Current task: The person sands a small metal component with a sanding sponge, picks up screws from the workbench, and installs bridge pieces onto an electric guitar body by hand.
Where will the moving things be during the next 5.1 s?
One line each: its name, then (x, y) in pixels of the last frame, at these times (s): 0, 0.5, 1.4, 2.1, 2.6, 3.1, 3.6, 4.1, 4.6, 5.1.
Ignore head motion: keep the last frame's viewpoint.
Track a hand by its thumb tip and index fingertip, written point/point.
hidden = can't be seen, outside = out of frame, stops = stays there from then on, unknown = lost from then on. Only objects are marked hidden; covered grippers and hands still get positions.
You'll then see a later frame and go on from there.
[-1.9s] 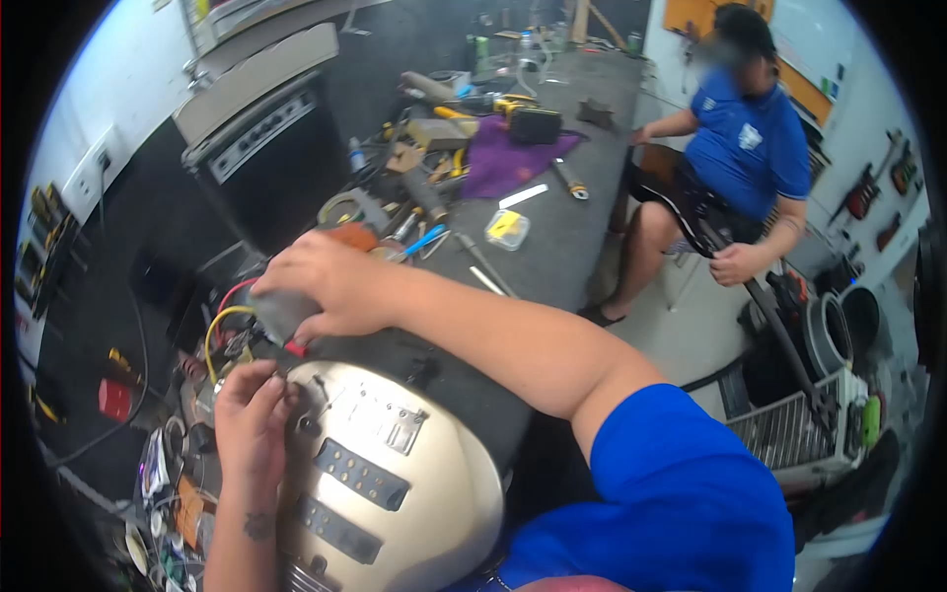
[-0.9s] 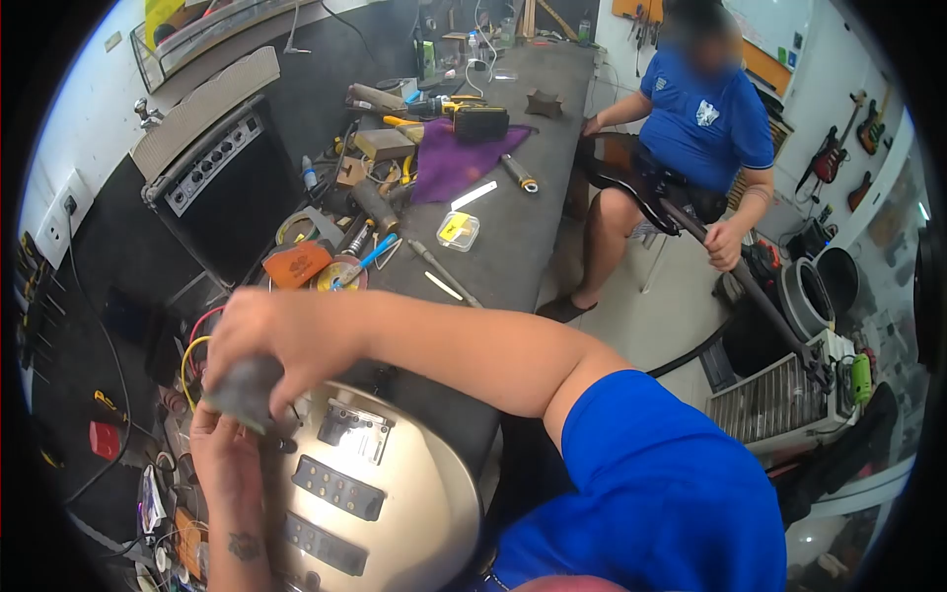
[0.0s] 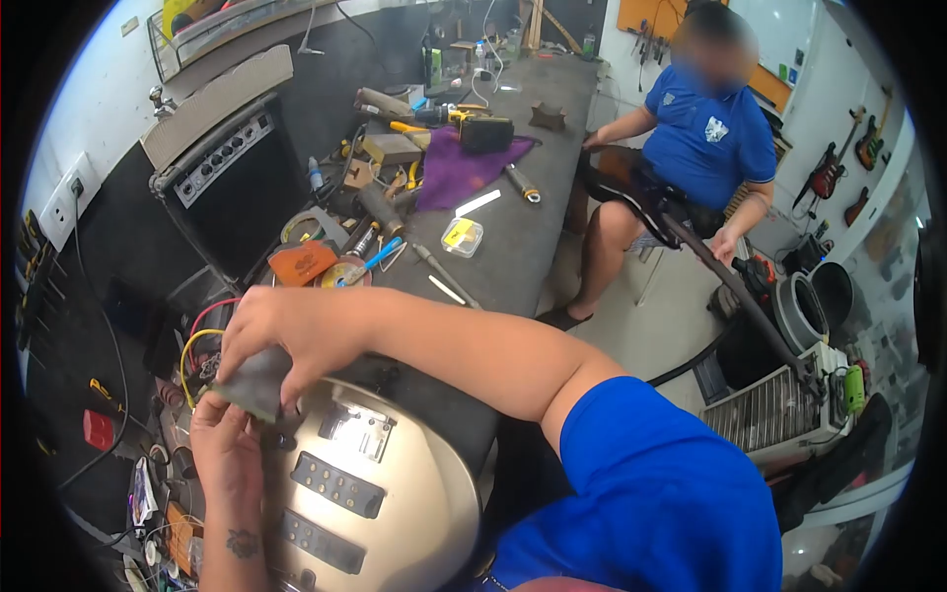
grey and green sanding sponge: (256, 383) (256, 391) (256, 355) (257, 309) (242, 395) (253, 357) (241, 381) (248, 350) (283, 269) (287, 266)
small metal bridge saddle: hidden hidden (249, 400) (254, 395) (250, 398) (247, 401) (246, 401) (245, 402) (217, 404) (237, 397)
left hand: (238, 399)/(232, 390) (238, 397)/(233, 389) (243, 403)/(237, 396) (249, 405)/(243, 397) (243, 402)/(241, 397) (243, 405)/(237, 401) (238, 403)/(233, 398) (238, 405)/(234, 402) (206, 414)/(201, 386) outside/(279, 586)
right hand: (288, 396)/(225, 366) (296, 399)/(228, 375) (288, 375)/(231, 349) (288, 336)/(234, 292) (293, 399)/(213, 390) (290, 364)/(224, 345) (282, 385)/(210, 361) (283, 361)/(221, 335) (302, 299)/(270, 253) (305, 294)/(274, 251)

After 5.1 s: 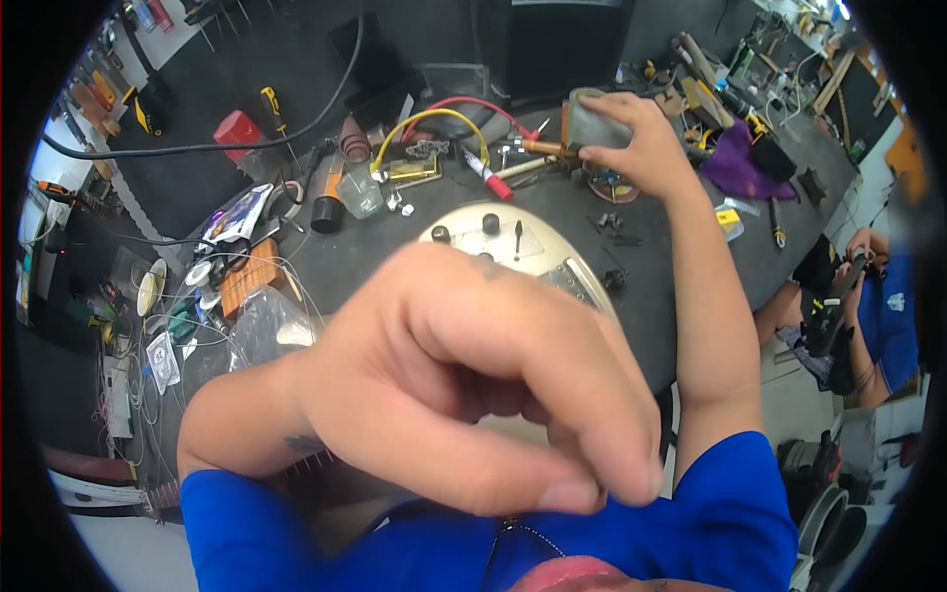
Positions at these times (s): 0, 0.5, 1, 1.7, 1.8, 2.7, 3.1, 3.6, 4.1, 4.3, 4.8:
grey and green sanding sponge: (596, 123) (620, 116) (670, 130) (686, 168) stops
left hand: (542, 490)/(609, 474) (493, 208)/(509, 184) (520, 259)/(533, 246) (517, 263)/(537, 252) (519, 266)/(539, 254) (518, 267)/(536, 258) (517, 267)/(535, 255) (521, 268)/(540, 258) (519, 267)/(534, 257) stops
right hand: (588, 157)/(586, 101) (608, 136)/(615, 88) (663, 145)/(677, 111) (636, 232)/(642, 223) (625, 254)/(634, 244) (649, 264)/(661, 256) (636, 271)/(639, 258) (634, 261)/(635, 249) (624, 299)/(624, 287) (621, 305)/(617, 299) (621, 307)/(617, 301)

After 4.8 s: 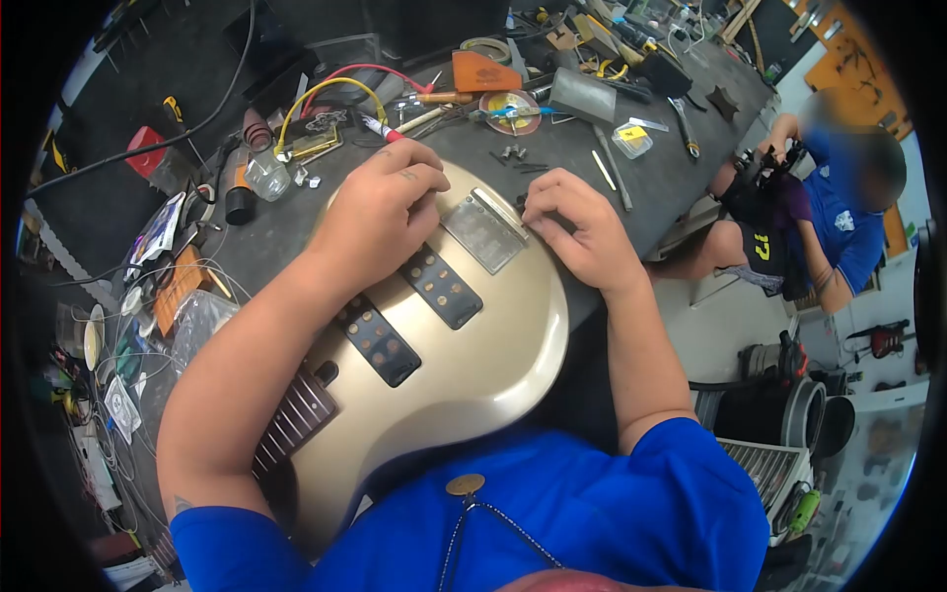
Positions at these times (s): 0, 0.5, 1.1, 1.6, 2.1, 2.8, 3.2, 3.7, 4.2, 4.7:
grey and green sanding sponge: (583, 96) (583, 96) (583, 96) (583, 96) (583, 96) (532, 16) (542, 30) (504, 25) (519, 19) (536, 19)
long dark bridge screw: hidden hidden hidden (556, 156) (555, 157) hidden hidden hidden hidden (463, 44)
left hand: (429, 199)/(441, 185) (431, 200)/(440, 187) (430, 201)/(439, 189) (462, 148)/(469, 139) (548, 174)/(553, 160) (467, 92)/(472, 90) (444, 51)/(451, 52) (455, 47)/(470, 53) (459, 46)/(470, 51) (451, 47)/(456, 51)
right hand: (538, 225)/(531, 218) (533, 223)/(522, 193) (539, 228)/(529, 219) (574, 152)/(568, 164) (563, 161)/(561, 176) (508, 44)/outside (504, 66)/outside (484, 68)/outside (500, 66)/outside (514, 56)/outside

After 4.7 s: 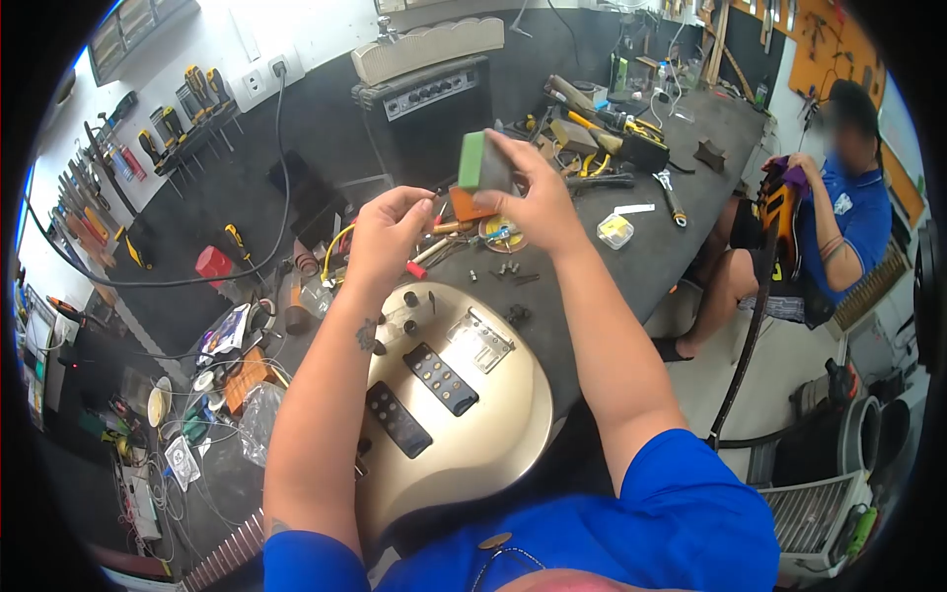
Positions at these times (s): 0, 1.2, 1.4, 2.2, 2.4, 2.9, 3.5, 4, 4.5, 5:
grey and green sanding sponge: (485, 164) (474, 177) (492, 176) (459, 198) (484, 188) (475, 183) (445, 197) (465, 182) (476, 179) (431, 218)
long dark bridge screw: (440, 195) (440, 200) (433, 200) (424, 203) (422, 204) (421, 195) hidden hidden hidden hidden
left hand: (430, 201)/(437, 201) (430, 205)/(435, 201) (422, 206)/(427, 201) (424, 204)/(429, 197) (417, 206)/(422, 202) (409, 196)/(415, 190) (408, 197)/(421, 199) (405, 190)/(417, 199) (403, 190)/(409, 203) (407, 192)/(408, 208)
right hand: (474, 201)/(486, 136) (471, 213)/(469, 151) (474, 205)/(486, 150) (458, 238)/(447, 162) (476, 220)/(476, 158) (465, 219)/(472, 150) (441, 240)/(442, 160) (451, 223)/(464, 142) (466, 207)/(466, 138) (443, 246)/(427, 172)

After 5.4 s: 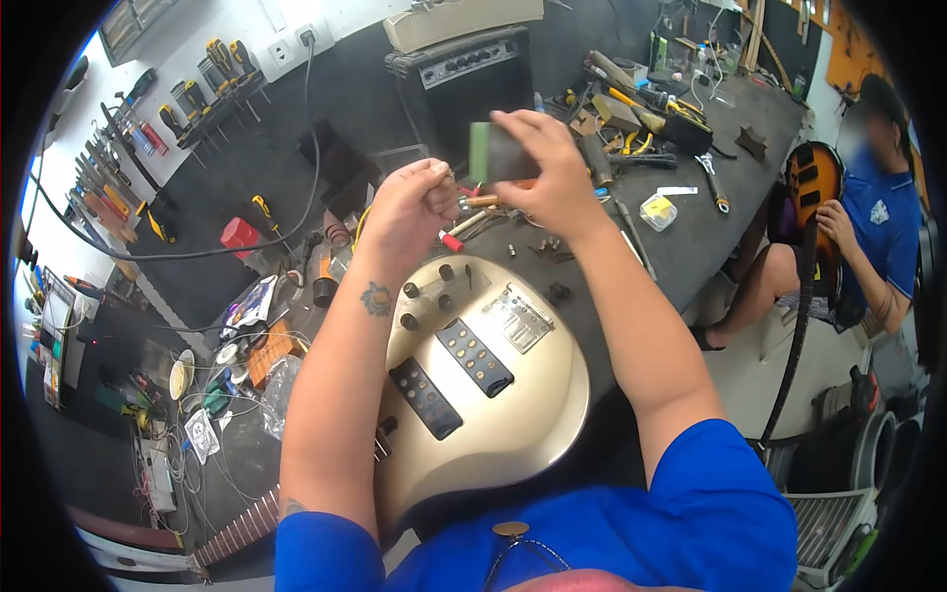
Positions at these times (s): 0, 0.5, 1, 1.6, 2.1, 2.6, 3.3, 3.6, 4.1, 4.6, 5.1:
grey and green sanding sponge: (502, 154) (532, 146) (530, 153) (582, 182) hidden hidden (585, 188) stops
long dark bridge screw: hidden (450, 167) (597, 412) (495, 174) (488, 186) (514, 215) (550, 308) (547, 317) (544, 320) (538, 325) (538, 326)
left hand: (437, 160)/(440, 180) (439, 154)/(435, 190) (619, 384)/(536, 390) (485, 177)/(493, 172) (479, 191)/(480, 179) (511, 214)/(510, 207) (497, 199)/(504, 202) (502, 203)/(508, 206) (505, 207)/(509, 208) (512, 258)/(513, 245) (504, 217)/(504, 205)
right hand: (496, 192)/(494, 118) (523, 170)/(536, 116) (521, 178)/(537, 125) (561, 181)/(588, 139) (501, 200)/(498, 182) (526, 217)/(521, 210) (565, 301)/(558, 295) (559, 309)/(548, 300) (558, 320)/(559, 307) (560, 330)/(554, 317) (560, 323)/(555, 316)

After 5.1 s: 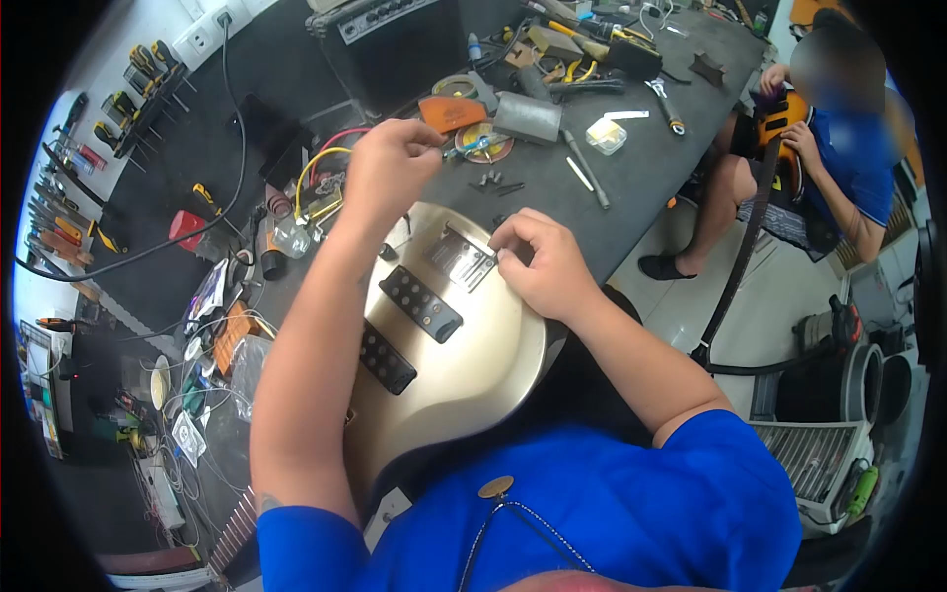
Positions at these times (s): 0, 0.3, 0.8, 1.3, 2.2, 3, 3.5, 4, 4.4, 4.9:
short black screw: hidden hidden hidden (497, 186) (540, 180) hidden hidden hidden (551, 182) (550, 183)
short black screw: hidden hidden hidden hidden hidden hidden (439, 194) (533, 156) (551, 187) (549, 190)
left hand: (433, 154)/(433, 142) (372, 203)/(374, 189) (384, 218)/(387, 204) stops
right hand: (506, 256)/(500, 249) (515, 225)/(511, 218) (494, 161)/(490, 153) (510, 189)/(508, 181) (549, 180)/(559, 175) (526, 132)/(526, 128) (444, 200)/(449, 179) (536, 155)/(535, 149) (560, 180)/(557, 173) (543, 144)/(545, 135)

